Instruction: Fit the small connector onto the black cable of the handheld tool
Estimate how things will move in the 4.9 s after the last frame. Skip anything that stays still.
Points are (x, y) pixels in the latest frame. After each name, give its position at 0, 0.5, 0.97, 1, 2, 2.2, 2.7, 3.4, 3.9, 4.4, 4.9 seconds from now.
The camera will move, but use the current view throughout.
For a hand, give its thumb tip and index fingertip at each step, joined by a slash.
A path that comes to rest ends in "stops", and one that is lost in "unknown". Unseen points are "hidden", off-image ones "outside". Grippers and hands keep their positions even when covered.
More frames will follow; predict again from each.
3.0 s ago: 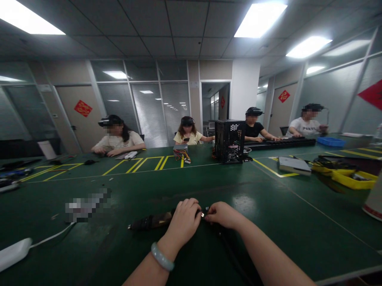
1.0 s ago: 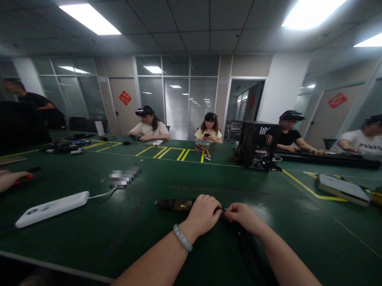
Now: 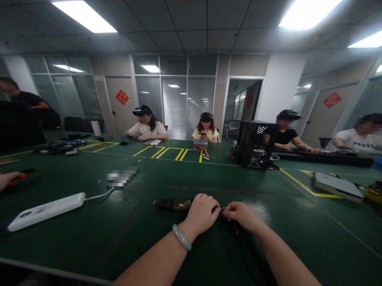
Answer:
left hand: (221, 208)/(220, 210) (219, 210)/(221, 208) (218, 209)/(219, 209) (218, 209)/(219, 209) (216, 220)/(218, 214) (215, 219)/(218, 214) (217, 213)/(221, 210) (223, 214)/(223, 212) stops

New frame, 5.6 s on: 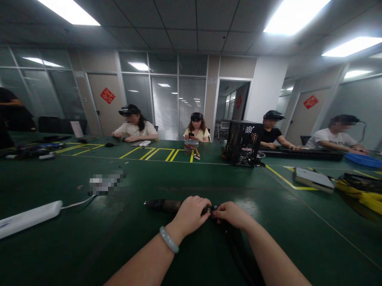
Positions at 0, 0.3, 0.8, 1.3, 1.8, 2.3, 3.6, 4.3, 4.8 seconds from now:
left hand: (209, 213)/(211, 208) (208, 215)/(211, 209) (208, 213)/(210, 209) (206, 212)/(206, 209) (205, 215)/(208, 207) (207, 209)/(208, 206) (207, 207)/(208, 206) stops

